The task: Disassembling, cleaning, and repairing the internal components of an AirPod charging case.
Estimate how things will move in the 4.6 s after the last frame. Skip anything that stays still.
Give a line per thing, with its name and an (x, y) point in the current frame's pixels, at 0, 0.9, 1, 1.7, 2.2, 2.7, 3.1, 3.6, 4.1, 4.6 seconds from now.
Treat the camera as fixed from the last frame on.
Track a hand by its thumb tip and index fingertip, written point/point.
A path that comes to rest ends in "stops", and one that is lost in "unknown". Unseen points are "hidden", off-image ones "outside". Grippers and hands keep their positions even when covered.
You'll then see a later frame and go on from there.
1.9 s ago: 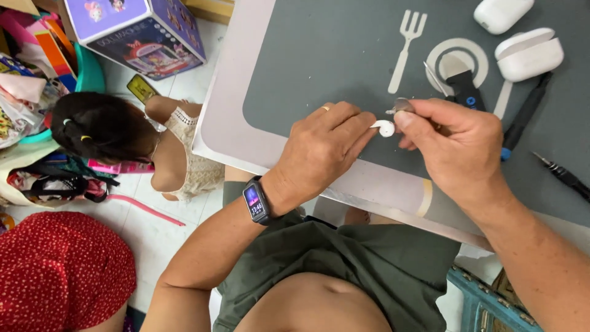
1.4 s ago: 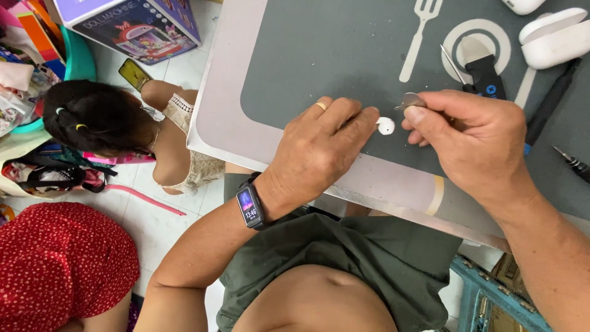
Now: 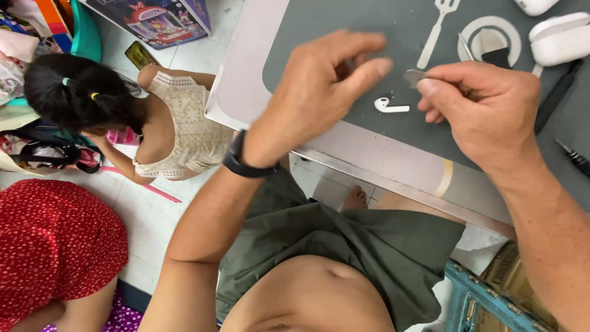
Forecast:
white wireless earbud: (387, 106) (377, 107) (376, 108) (375, 111) (374, 114) (375, 115) (378, 116) (378, 118) (379, 110) (394, 90)
small flat metal pry pick: (415, 77) (381, 90) (382, 92) (380, 95) (386, 98) (387, 102) (388, 102) (390, 108) (379, 71) (371, 76)
left hand: (376, 61)/(377, 45) (369, 93)/(370, 92) (367, 96)/(372, 93) (366, 101)/(371, 97) (368, 109)/(367, 107) (369, 110)/(371, 108) (368, 112)/(373, 109) (366, 116)/(378, 106) (369, 89)/(372, 93) (372, 95)/(357, 121)
right hand: (430, 82)/(429, 74) (384, 108)/(384, 103) (384, 114)/(382, 106) (389, 115)/(389, 114) (393, 116)/(388, 116) (391, 120)/(386, 120) (392, 120)/(389, 124) (393, 125)/(392, 127) (392, 121)/(391, 124) (407, 104)/(401, 97)

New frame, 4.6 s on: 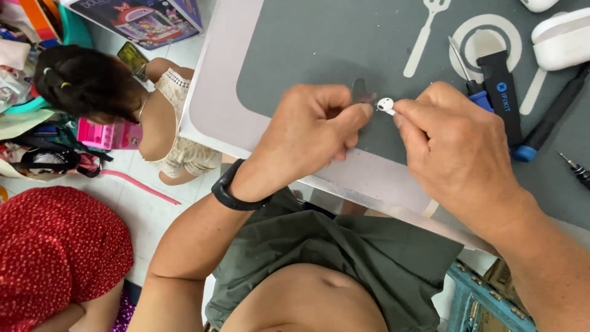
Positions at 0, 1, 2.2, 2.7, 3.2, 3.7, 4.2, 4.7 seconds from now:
white wireless earbud: (386, 106) (394, 100) (397, 100) (404, 92) (407, 88) (387, 100) (373, 138) (371, 143)
small flat metal pry pick: (361, 91) (379, 82) (387, 87) (387, 73) (394, 104) stops
black iFixit pry knife: (501, 89) (501, 89) (501, 89) (501, 89) (501, 89) (520, 76) (437, 176) (422, 156)
left hand: (365, 109)/(348, 137) (374, 98)/(367, 123) (386, 101)/(378, 123) (385, 90)/(373, 113) (414, 105)/(399, 131) (381, 119)/(392, 111) (357, 139)/(361, 131) (352, 145)/(357, 131)
right hand: (404, 116)/(398, 109) (411, 109)/(417, 114) (403, 112)/(417, 131) (414, 104)/(420, 120) (427, 108)/(429, 122) (516, 100)/(532, 62) (454, 170)/(448, 149) (441, 159)/(435, 145)

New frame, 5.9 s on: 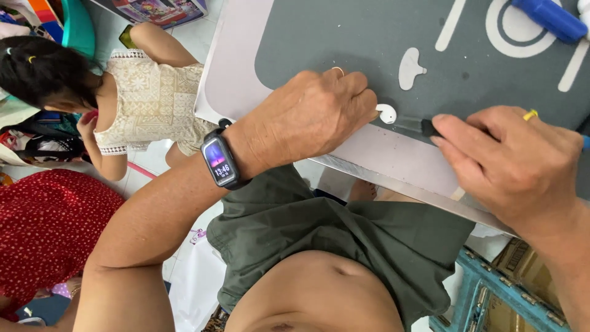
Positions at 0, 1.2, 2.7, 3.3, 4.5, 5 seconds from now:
white wireless earbud: (386, 113) (382, 111) (392, 110) (403, 99) (411, 103) (409, 109)
black iFixit pry knife: (431, 128) (454, 135) (463, 117) (439, 95) (461, 82) (472, 129)
left hand: (366, 106)/(351, 107) (363, 105)/(346, 109) (374, 107)/(358, 108) (385, 106)/(358, 117) (401, 96)/(394, 109) (400, 113)/(402, 107)
right hand: (451, 126)/(447, 120) (457, 118)/(443, 120) (466, 109)/(470, 109) (416, 112)/(428, 66) (465, 91)/(441, 82) (463, 138)/(473, 113)

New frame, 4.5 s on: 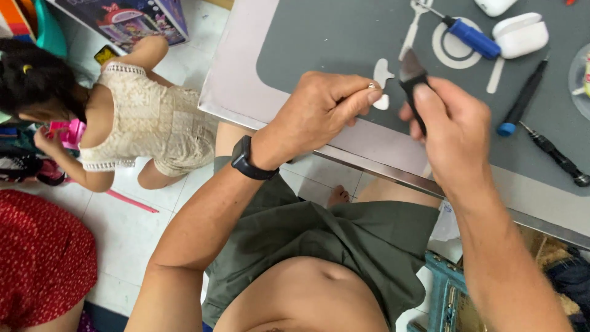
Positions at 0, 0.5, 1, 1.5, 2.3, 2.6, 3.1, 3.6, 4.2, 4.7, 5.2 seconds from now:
white wireless earbud: (380, 100) (378, 105) (387, 119) (357, 104) (353, 99) (351, 99) (350, 102) (351, 105) (355, 108) stops
black iFixit pry knife: (416, 90) (427, 126) (413, 119) (399, 125) (375, 119) (373, 120) (369, 120) (378, 131) (370, 126) stops
left hand: (372, 93)/(367, 105) (372, 108)/(373, 105) (380, 113)/(383, 116) (353, 101)/(357, 103) (349, 96)/(348, 97) (349, 95)/(347, 98) (347, 96)/(343, 106) (347, 103)/(340, 103) (352, 106)/(351, 101) stops
right hand: (419, 95)/(401, 90) (421, 132)/(427, 113) (399, 136)/(393, 122) (400, 125)/(403, 116) (387, 121)/(386, 105) (385, 122)/(384, 106) (380, 125)/(384, 107) (387, 133)/(393, 135) (378, 130)/(380, 120) stops

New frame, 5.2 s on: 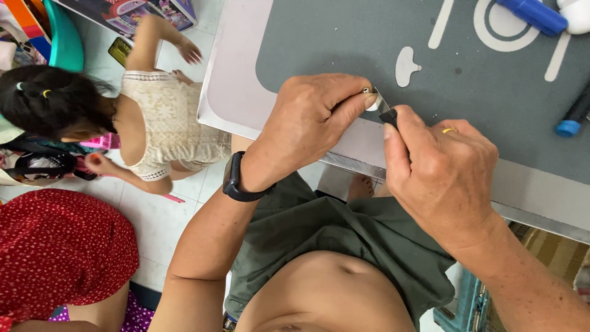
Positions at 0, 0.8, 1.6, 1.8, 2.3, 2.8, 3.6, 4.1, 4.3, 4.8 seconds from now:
black iFixit pry knife: (390, 118) (394, 123) (385, 120) (383, 117) (408, 122) (403, 134) (398, 128) (401, 134) stops
left hand: (370, 100)/(367, 96) (369, 100)/(365, 96) (369, 100)/(365, 100) (370, 98)/(363, 100) (365, 98)/(360, 111) (368, 85)/(363, 108) (367, 85)/(364, 109) (364, 93)/(350, 121) (365, 88)/(345, 119) (369, 89)/(348, 120)
right hand: (401, 124)/(402, 109) (401, 124)/(405, 114) (397, 125)/(399, 111) (392, 128)/(397, 110) (407, 126)/(408, 127) (405, 135)/(415, 143) (400, 131)/(405, 141) (405, 133)/(421, 157) (402, 136)/(414, 154) (403, 137)/(415, 154)

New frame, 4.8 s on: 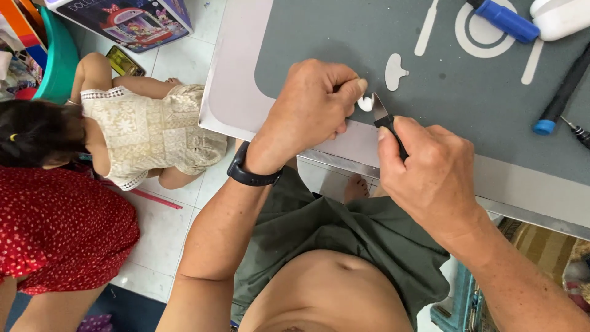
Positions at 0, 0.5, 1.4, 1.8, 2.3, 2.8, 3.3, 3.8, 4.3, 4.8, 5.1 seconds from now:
white wireless earbud: (365, 103) (369, 103) (382, 69) (422, 51) (434, 23) (452, 12) (465, 7) outside outside outside outside
black iFixit pry knife: (389, 127) (385, 116) (465, 87) (480, 120) stops
left hand: (358, 88)/(340, 116) (361, 88)/(340, 117) (365, 70)/(375, 71) (408, 76)/(412, 56) (407, 50)/outside (441, 27)/outside (456, 22)/outside (469, 11)/outside (449, 21)/outside outside outside
right hand: (392, 133)/(403, 148) (391, 127)/(398, 142) (450, 89)/(473, 85) (412, 72)/(403, 69) (445, 29)/(429, 49) (461, 27)/(439, 46) (461, 39)/(449, 10) (472, 28)/outside (471, 32)/outside (464, 35)/outside (467, 31)/outside

